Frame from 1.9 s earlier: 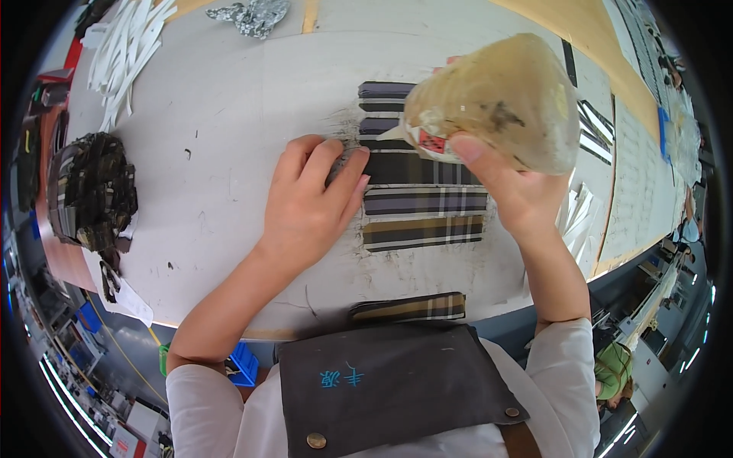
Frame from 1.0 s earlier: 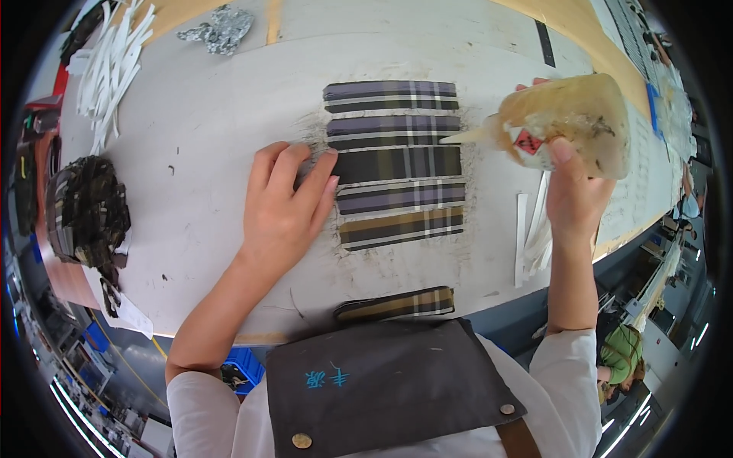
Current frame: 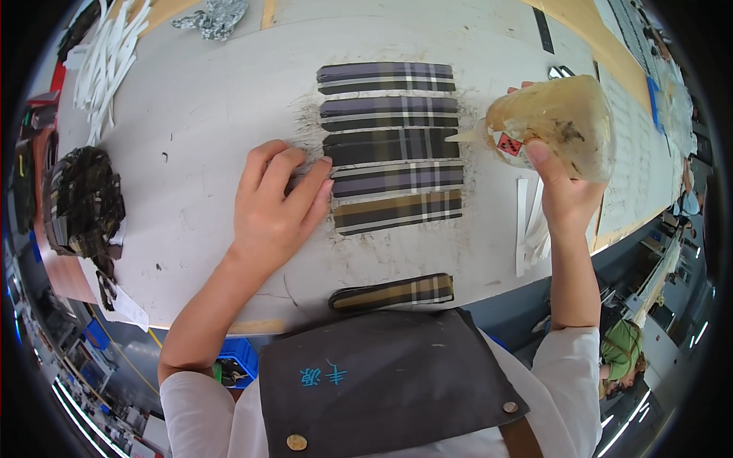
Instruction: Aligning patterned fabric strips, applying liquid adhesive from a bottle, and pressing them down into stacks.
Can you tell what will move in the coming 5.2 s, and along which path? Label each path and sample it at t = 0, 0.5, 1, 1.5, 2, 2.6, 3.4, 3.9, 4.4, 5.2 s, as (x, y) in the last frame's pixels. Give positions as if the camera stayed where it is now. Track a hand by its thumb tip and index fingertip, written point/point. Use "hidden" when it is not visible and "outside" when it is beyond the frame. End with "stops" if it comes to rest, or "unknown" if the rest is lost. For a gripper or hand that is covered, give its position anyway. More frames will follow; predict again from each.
translucent glue squeeze bottle: (547, 128) (440, 116) (528, 127) (554, 149) (445, 148) (561, 170) (515, 171) (565, 191) (432, 206) (522, 222)
left hand: (321, 183)/(326, 162) (331, 192)/(329, 174) (326, 191)/(326, 174) (322, 193)/(326, 177) (335, 213)/(336, 196) (324, 210)/(328, 195) (331, 220)/(335, 203) (325, 220)/(330, 204) (337, 245)/(336, 229) (326, 242)/(337, 227)
right hand: (520, 143)/(556, 98) (408, 159)/(438, 65) (496, 149)/(541, 88) (549, 172)/(554, 94) (403, 189)/(462, 89) (541, 181)/(571, 128) (475, 192)/(527, 117) (544, 206)/(568, 130) (404, 226)/(445, 129) (496, 247)/(538, 146)

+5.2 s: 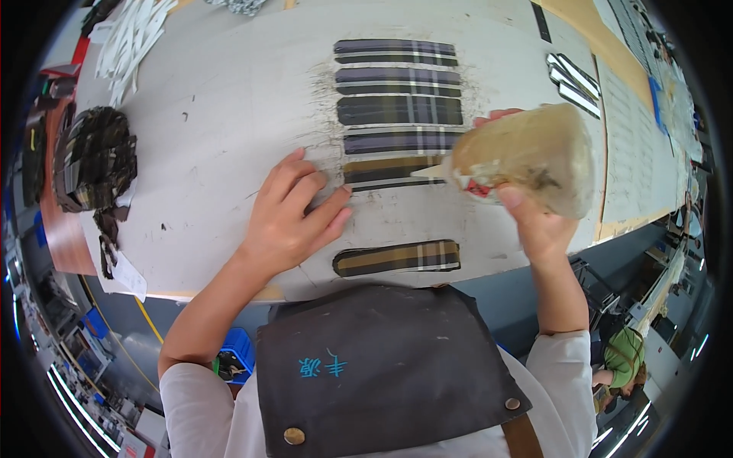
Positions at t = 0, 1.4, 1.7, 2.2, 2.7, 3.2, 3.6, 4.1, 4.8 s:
translucent glue squeeze bottle: (522, 159) (600, 160) (605, 168) stops
white reinforcement strip: hidden (511, 196) (511, 196) (434, 238) (407, 189) (411, 185) (400, 184) (402, 178) (408, 174)
white reinforcement strip: hidden hidden hidden hidden hidden hidden hidden (528, 156) (463, 217)
left hand: (334, 210)/(345, 192) (324, 206)/(330, 191) (319, 205)/(332, 185) (415, 243)/(427, 232) (345, 192)/(340, 197) (350, 186)/(338, 193) (344, 186)/(331, 195) (335, 186)/(321, 194) (429, 225)/(423, 227)
right hand: (500, 193)/(533, 108) (586, 161)/(610, 151) (530, 178)/(539, 169) (453, 244)/(449, 231) (466, 183)/(466, 186) (467, 176)/(475, 182) (459, 175)/(470, 179) (528, 161)/(536, 152) (480, 225)/(480, 214)

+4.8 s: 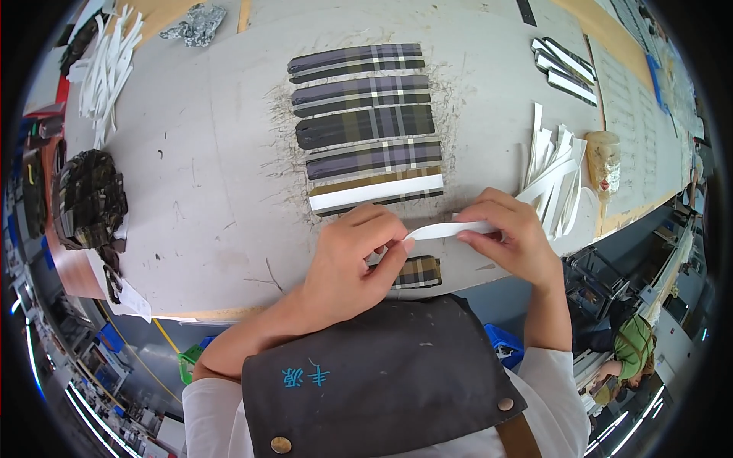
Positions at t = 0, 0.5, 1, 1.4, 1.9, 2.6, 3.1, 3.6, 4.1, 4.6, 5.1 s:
white reinforcement strip: (444, 229) (425, 246) (397, 239) (374, 187) (375, 162) stops
left hand: (406, 241)/(399, 245) (379, 273)/(376, 280) (373, 252)/(371, 243) (320, 197)/(314, 200) (318, 177)/(309, 187) (309, 179)/(299, 191) (307, 180)/(297, 191) (309, 179)/(299, 189) (352, 229)/(355, 189) (366, 230)/(365, 184) (395, 221)/(406, 185)
right hand: (465, 235)/(464, 223) (494, 242)/(491, 219) (424, 252)/(423, 241) (426, 193)/(426, 185) (445, 158)/(452, 163) (445, 161)/(455, 161) (512, 159)/(514, 134) (451, 202)/(428, 167) (428, 208)/(404, 174) (449, 202)/(425, 169) (501, 194)/(490, 161)

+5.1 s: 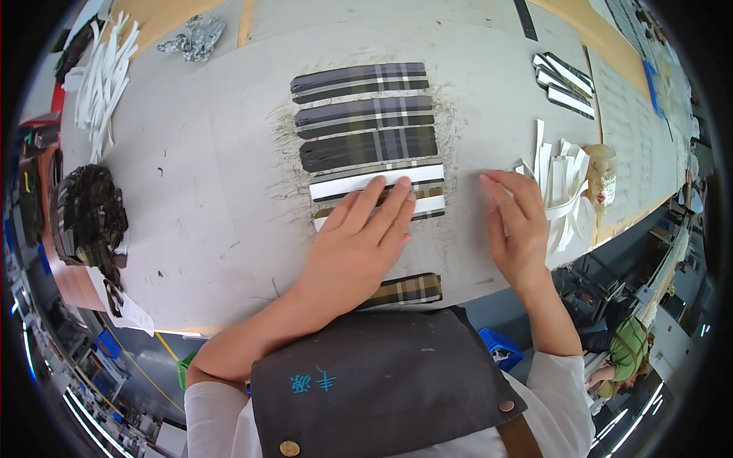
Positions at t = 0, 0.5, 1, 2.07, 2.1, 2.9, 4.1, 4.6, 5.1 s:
white reinforcement strip: hidden (525, 183) (478, 220) (408, 212) (407, 211) (380, 174) (364, 152) (367, 151) (370, 148)
left hand: (395, 237)/(406, 203) (427, 231)/(444, 204) (443, 227)/(438, 220) (348, 230)/(351, 212) (345, 229)/(348, 209) (319, 184)/(305, 156) (299, 182)/(300, 158) (295, 194)/(312, 162) (346, 207)/(352, 193)
right hand: (498, 209)/(488, 179) (528, 190)/(528, 174) (485, 224)/(482, 214) (456, 211)/(448, 195) (454, 211)/(447, 195) (448, 175)/(449, 166) (434, 150)/(437, 143) (433, 147)/(439, 122) (450, 236)/(453, 215)

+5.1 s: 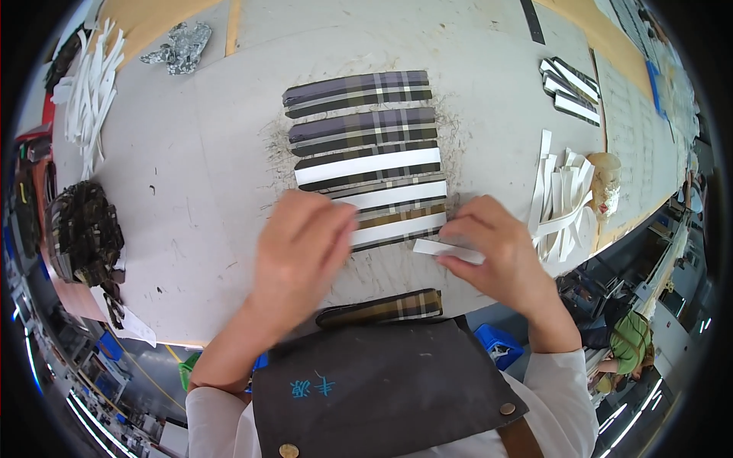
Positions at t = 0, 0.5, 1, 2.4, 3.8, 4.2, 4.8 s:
white reinforcement strip: (454, 252) (435, 257) (373, 204) (354, 133) (361, 131) stops
white reinforcement strip: hidden hidden hidden hidden (439, 198) (364, 111) (353, 91)
left hand: (344, 224)/(349, 211) (394, 257)/(394, 249) (338, 207)/(339, 190) (296, 147)/(283, 124) (412, 195)/(411, 198) (300, 120)/(294, 127) (297, 111)/(286, 120)
right hand: (450, 249)/(454, 230) (443, 270)/(445, 253) (420, 215)/(408, 195) (429, 124)/(433, 111) (437, 195)/(437, 178) (438, 111)/(437, 103) (430, 87)/(428, 79)

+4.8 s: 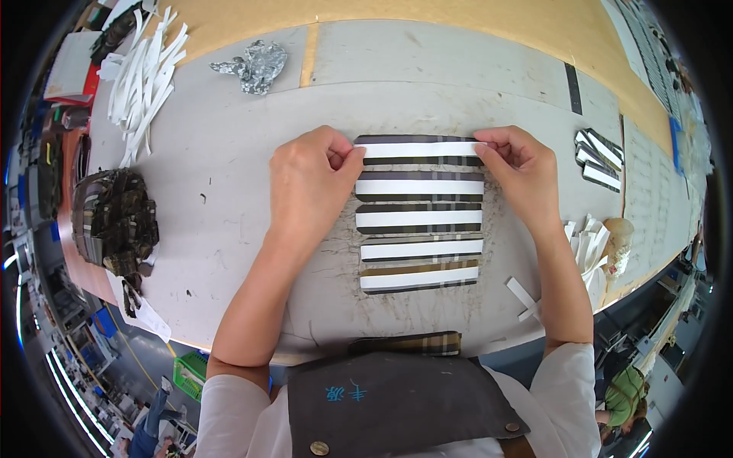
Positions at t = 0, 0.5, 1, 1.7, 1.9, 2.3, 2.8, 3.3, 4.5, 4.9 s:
left hand: (357, 151)/(344, 157) (350, 149)/(338, 157) (346, 150)/(340, 154) (407, 190)/(405, 132) (382, 198)/(371, 140) (307, 207)/(276, 153) (355, 276)/(357, 260) (371, 260)/(361, 262) (358, 239)/(352, 232) (373, 236)/(367, 236)
right hand: (478, 148)/(477, 140) (474, 147)/(473, 140) (513, 147)/(510, 125) (448, 167)/(454, 114) (430, 174)/(437, 122) (376, 238)/(372, 173) (407, 237)/(409, 185) (402, 284)/(398, 250) (426, 230)/(420, 192) (397, 256)/(393, 219)

